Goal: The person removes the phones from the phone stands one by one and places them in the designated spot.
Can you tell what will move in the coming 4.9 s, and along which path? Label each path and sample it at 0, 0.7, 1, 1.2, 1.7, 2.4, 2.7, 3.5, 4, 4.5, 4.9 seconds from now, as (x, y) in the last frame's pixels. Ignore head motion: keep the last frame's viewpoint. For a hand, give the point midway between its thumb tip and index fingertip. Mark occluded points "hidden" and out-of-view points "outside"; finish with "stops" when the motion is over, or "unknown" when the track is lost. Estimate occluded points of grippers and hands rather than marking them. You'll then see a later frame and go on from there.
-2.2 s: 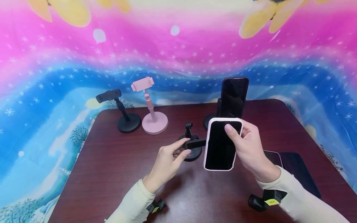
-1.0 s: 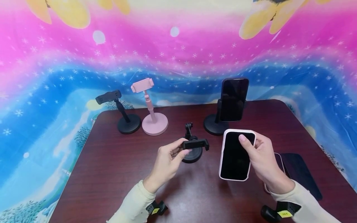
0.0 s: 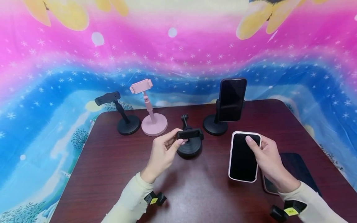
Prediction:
phone in white case: (244, 157) (248, 158) (250, 157) (251, 159) (251, 162) (255, 165) (254, 167) (252, 168) stops
black phone stand with rear knob: (189, 139) (187, 131) (187, 127) (186, 125) (184, 119) (183, 114) (182, 113) (181, 115) stops
left hand: (186, 136) (185, 127) (184, 122) (184, 119) (181, 110) (180, 105) (179, 105) (179, 108) stops
right hand: (247, 138) (250, 139) (252, 140) (252, 141) (252, 145) (255, 149) (254, 151) (249, 150) (248, 151) stops

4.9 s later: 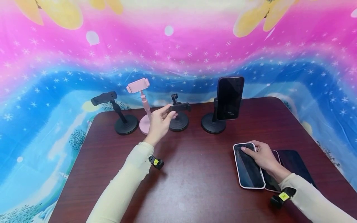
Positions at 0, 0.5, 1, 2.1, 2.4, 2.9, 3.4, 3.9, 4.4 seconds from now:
phone in white case: (249, 165) (249, 166) (249, 168) (249, 170) (249, 170) (255, 172) (262, 177) stops
right hand: (245, 147) (245, 148) (244, 149) (244, 153) (241, 157) (245, 160) (249, 164) (247, 163) (245, 156)

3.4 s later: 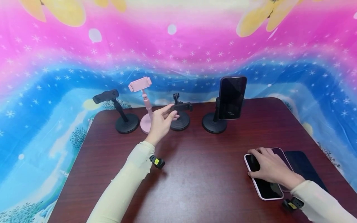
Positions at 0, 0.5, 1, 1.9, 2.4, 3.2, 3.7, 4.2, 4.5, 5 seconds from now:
phone in white case: (263, 177) (264, 178) (272, 176) stops
black round-base phone stand: (216, 117) (216, 117) (216, 117) (216, 117) (216, 117) (216, 117) (219, 121) (220, 122) (220, 123) (221, 125)
left hand: (177, 107) (177, 107) (176, 112) (189, 122) (206, 119) (221, 112) (227, 111) (226, 112) (223, 111) (223, 112)
right hand: (250, 164) (248, 163) (246, 156) (244, 133) (244, 119) (243, 110) (239, 111) (234, 110) stops

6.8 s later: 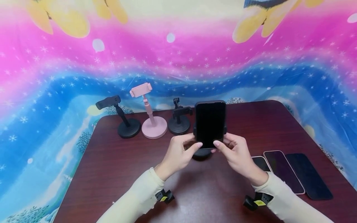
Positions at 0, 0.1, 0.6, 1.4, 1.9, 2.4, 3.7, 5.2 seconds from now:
black phone: (210, 125) (207, 128) (198, 134) (195, 139) stops
black round-base phone stand: (202, 150) (200, 152) (193, 157) (192, 160) stops
left hand: (206, 140) (203, 143) (195, 149) (192, 153) (186, 145) (185, 141) (190, 141) (189, 140)
right hand: (215, 139) (212, 142) (204, 147) (202, 153) (202, 153) (205, 150) (195, 130) (191, 128)

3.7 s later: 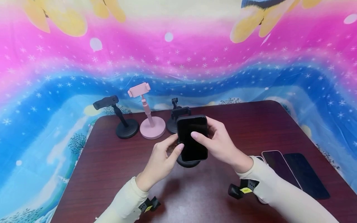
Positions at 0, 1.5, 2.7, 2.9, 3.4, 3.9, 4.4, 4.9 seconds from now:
right hand: (192, 128) (188, 126) (191, 124) (191, 123) (191, 122) (191, 121) (192, 118) (192, 115)

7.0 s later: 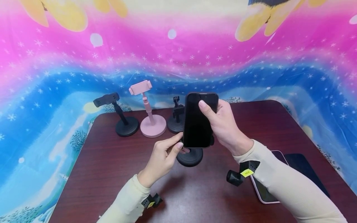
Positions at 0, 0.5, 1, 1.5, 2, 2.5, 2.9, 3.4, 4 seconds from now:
black phone: (200, 121) (201, 118) (201, 112) (206, 110) (213, 112) (222, 118) (226, 123) (230, 131) (233, 139)
right hand: (198, 101) (201, 99) (204, 92) (211, 89) (218, 91) (224, 96) (228, 102) (233, 110) (236, 121)

